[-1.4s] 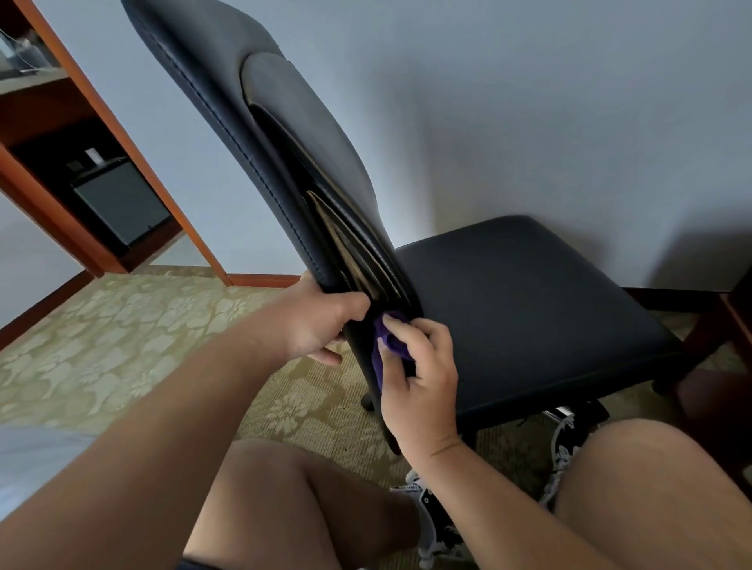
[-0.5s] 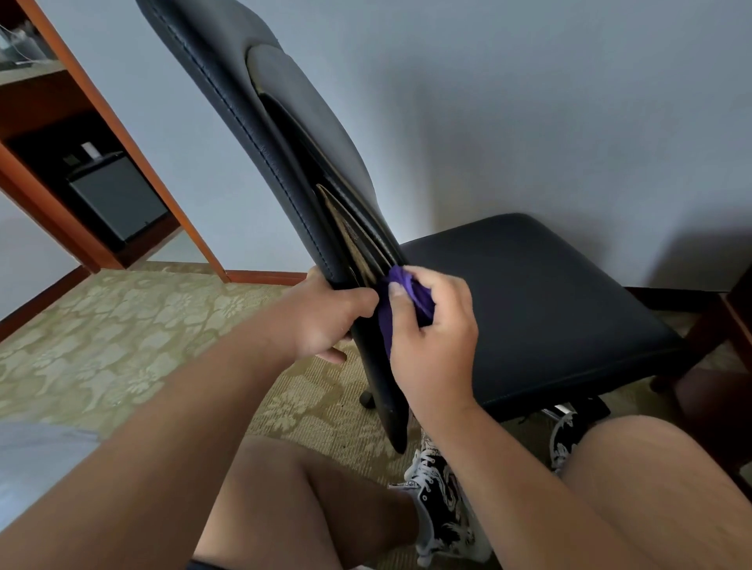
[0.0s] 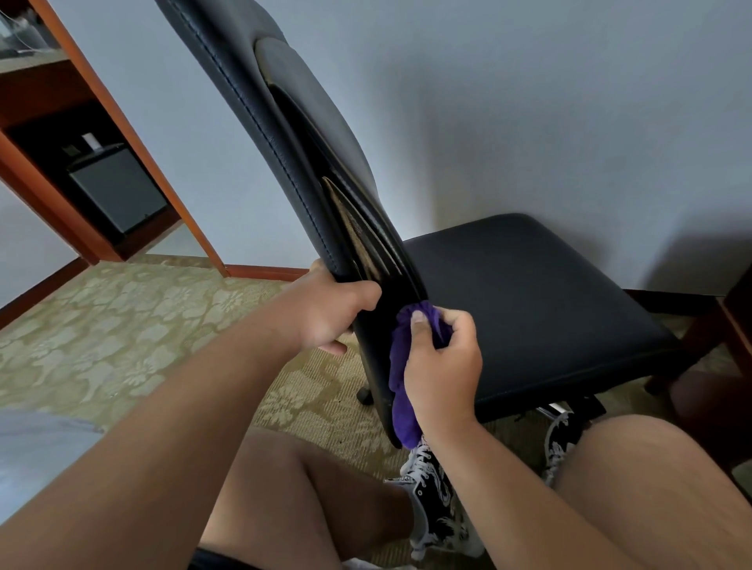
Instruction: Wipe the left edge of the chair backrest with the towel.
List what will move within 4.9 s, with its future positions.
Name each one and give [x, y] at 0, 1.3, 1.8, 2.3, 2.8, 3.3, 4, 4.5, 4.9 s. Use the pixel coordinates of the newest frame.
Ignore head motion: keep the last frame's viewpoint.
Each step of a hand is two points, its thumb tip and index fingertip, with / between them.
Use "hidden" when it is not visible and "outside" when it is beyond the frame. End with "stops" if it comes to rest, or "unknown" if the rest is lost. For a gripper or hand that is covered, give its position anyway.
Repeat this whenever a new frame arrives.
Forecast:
purple towel: [407, 358] [403, 324] [396, 247] [410, 365] [411, 333] [404, 411] [414, 353] [394, 391] [398, 413]
black leather swivel chair: [411, 270] [400, 244] [371, 236] [417, 270] [418, 267] [421, 270] [414, 272] stops
right hand: [422, 314]/[426, 316] [417, 262]/[422, 269] [390, 226]/[398, 225] [426, 320]/[429, 322] [426, 304]/[431, 306] [434, 343]/[435, 345] [417, 340]/[422, 329] [401, 364]/[405, 353] [390, 414]/[398, 395]

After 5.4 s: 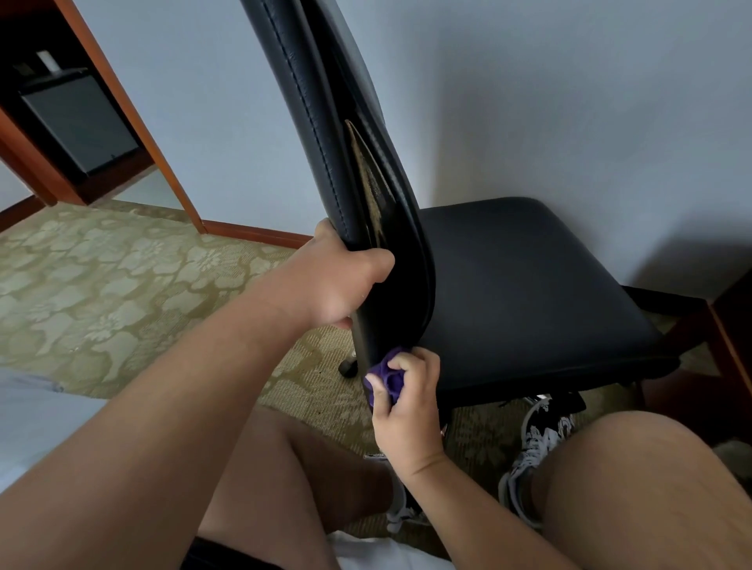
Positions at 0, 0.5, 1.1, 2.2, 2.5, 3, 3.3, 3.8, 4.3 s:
purple towel: [387, 377] [426, 394] [441, 388] [410, 342] [402, 280] [376, 236] [385, 281] [387, 274] [373, 223]
black leather swivel chair: [425, 249] [428, 254] [434, 253] [430, 243] [428, 224] [439, 203] [433, 236] [425, 227] [477, 254]
left hand: [387, 261]/[369, 240] [385, 262]/[372, 244] [397, 265]/[374, 239] [384, 266]/[368, 239] [389, 261]/[369, 237] [367, 115]/[338, 137] [367, 130]/[333, 148] [362, 142]/[325, 153] [355, 152]/[340, 177]
right hand: [375, 376]/[394, 359] [442, 405]/[432, 378] [451, 380]/[457, 355] [406, 343]/[411, 304] [394, 287]/[402, 245] [364, 243]/[378, 194] [388, 285]/[383, 268] [389, 269]/[386, 252] [374, 202]/[368, 182]

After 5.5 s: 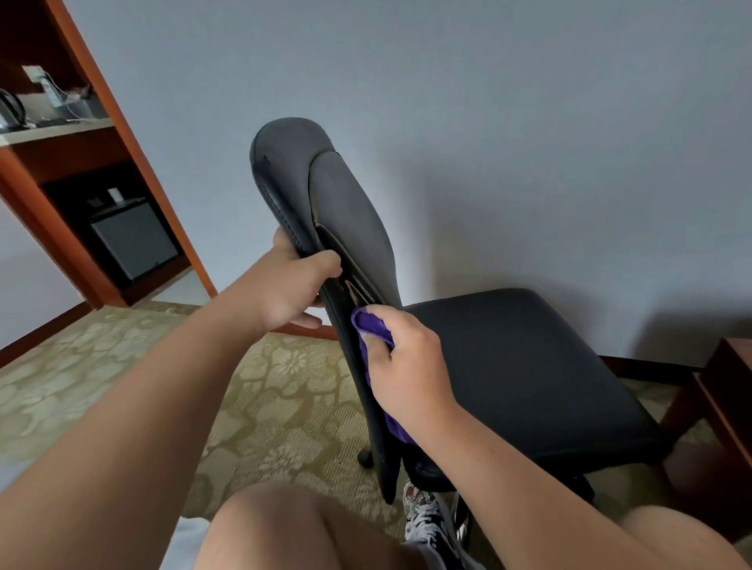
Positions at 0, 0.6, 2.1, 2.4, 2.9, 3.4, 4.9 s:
purple towel: [371, 335] [362, 333] [351, 289] [395, 356] [375, 328] [401, 381] [377, 359]
black leather swivel chair: [441, 333] [413, 316] [440, 336] [408, 322] [436, 330] [393, 316] [442, 315]
right hand: [370, 333]/[362, 308] [364, 337]/[356, 310] [349, 292]/[341, 268] [393, 358]/[391, 339] [372, 331]/[374, 306] [413, 337]/[407, 322] [383, 294]/[372, 285]

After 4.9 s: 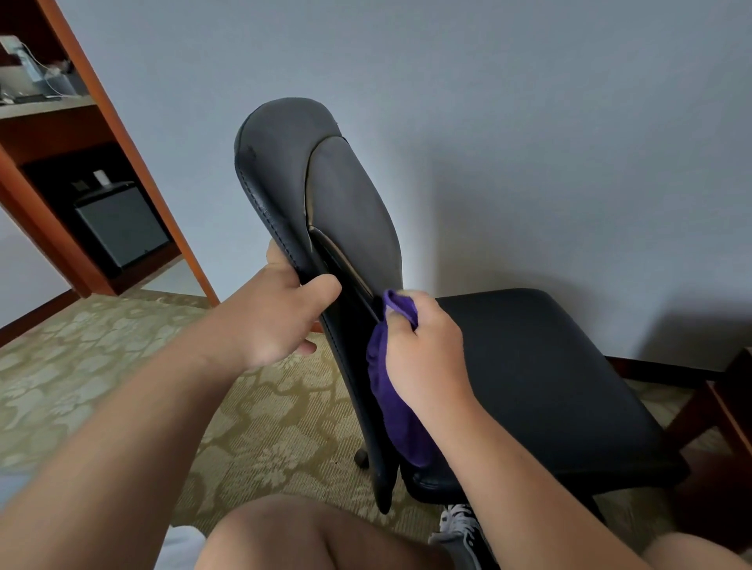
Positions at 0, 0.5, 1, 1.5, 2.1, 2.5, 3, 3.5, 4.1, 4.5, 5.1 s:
purple towel: [388, 382] [382, 367] [371, 340] [363, 331] [357, 321] [352, 307] [348, 312] [376, 360] [368, 336] [333, 271] [339, 270]
black leather swivel chair: [464, 335] [455, 324] [461, 328] [463, 329] [464, 322] [394, 397] [388, 396] [472, 325] [449, 328] [428, 332] [432, 331]
left hand: [336, 277]/[325, 252] [337, 279]/[326, 273] [338, 276]/[332, 264] [336, 280]/[335, 270] [340, 275]/[339, 271] [336, 279]/[337, 259] [349, 274]/[342, 267] [343, 309]/[327, 246] [301, 188]/[298, 216] [291, 196]/[288, 213] [293, 198]/[289, 227]
right hand: [394, 307]/[383, 297] [383, 327]/[381, 295] [365, 289]/[358, 271] [352, 273]/[345, 258] [333, 248]/[332, 240] [320, 227]/[317, 225] [322, 237]/[317, 237] [340, 298]/[337, 297] [362, 322]/[353, 308] [318, 253]/[309, 246] [331, 284]/[326, 269]

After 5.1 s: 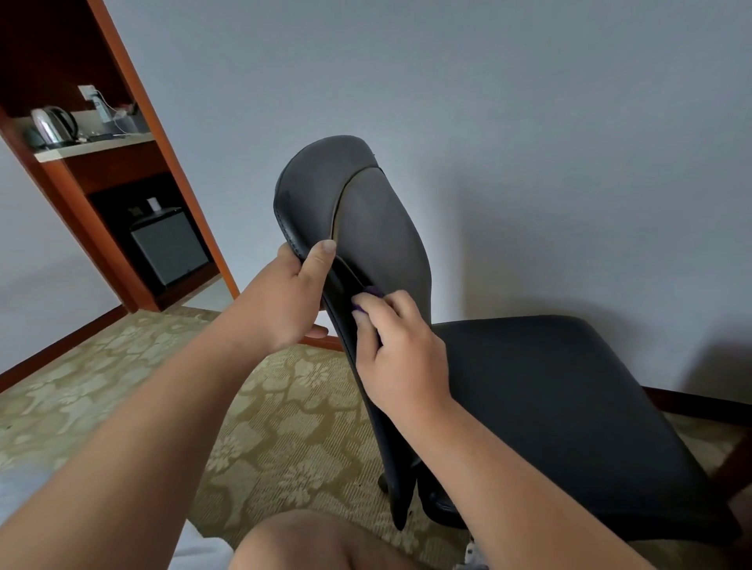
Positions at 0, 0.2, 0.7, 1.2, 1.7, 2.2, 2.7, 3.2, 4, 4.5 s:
purple towel: [369, 296] [375, 310] [360, 309] [373, 425] [361, 324] [393, 432] [419, 413] [356, 263] [360, 288] [340, 259]
black leather swivel chair: [455, 355] [461, 349] [447, 359] [440, 363] [437, 361] [434, 357] [434, 351] [442, 346] [417, 373] [393, 340]
left hand: [330, 232]/[325, 256] [331, 234]/[325, 256] [333, 235]/[322, 257] [332, 231]/[322, 243] [327, 233]/[320, 257] [324, 230]/[318, 244] [325, 231]/[318, 248] [320, 229]/[318, 253] [300, 156]/[296, 178] [282, 172]/[291, 190]
right hand: [361, 308]/[356, 295] [375, 324]/[372, 310] [356, 283]/[350, 274] [386, 371]/[381, 369] [358, 317]/[358, 307] [406, 388]/[395, 385] [425, 380]/[426, 378] [344, 254]/[347, 243] [344, 230]/[344, 211] [331, 208]/[322, 198]

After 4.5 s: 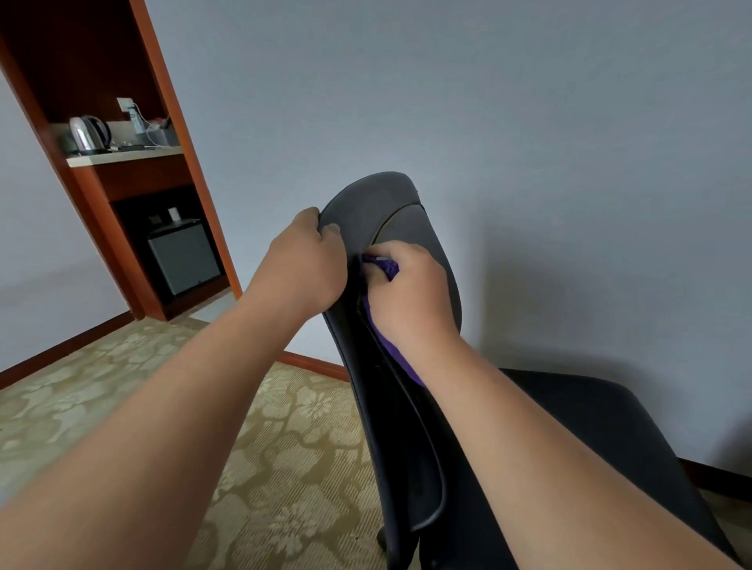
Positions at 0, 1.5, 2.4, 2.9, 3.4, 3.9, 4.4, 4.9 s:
purple towel: [375, 317] [381, 359] [374, 346] [403, 295] [360, 359] [401, 285] [395, 295] [403, 369]
black leather swivel chair: [429, 417] [428, 437] [418, 417] [411, 367] [411, 423] [407, 354] [415, 370] [458, 424]
left hand: [323, 220]/[329, 238] [314, 227]/[320, 244] [312, 220]/[326, 229] [315, 216]/[328, 211] [317, 219]/[330, 223] [313, 213]/[310, 194] [314, 220]/[332, 210] [336, 232]/[327, 223]
right hand: [371, 261]/[361, 249] [359, 278]/[351, 279] [356, 262]/[352, 263] [384, 228]/[381, 234] [348, 278]/[343, 273] [387, 229]/[384, 235] [382, 237]/[374, 240] [369, 297]/[359, 268]

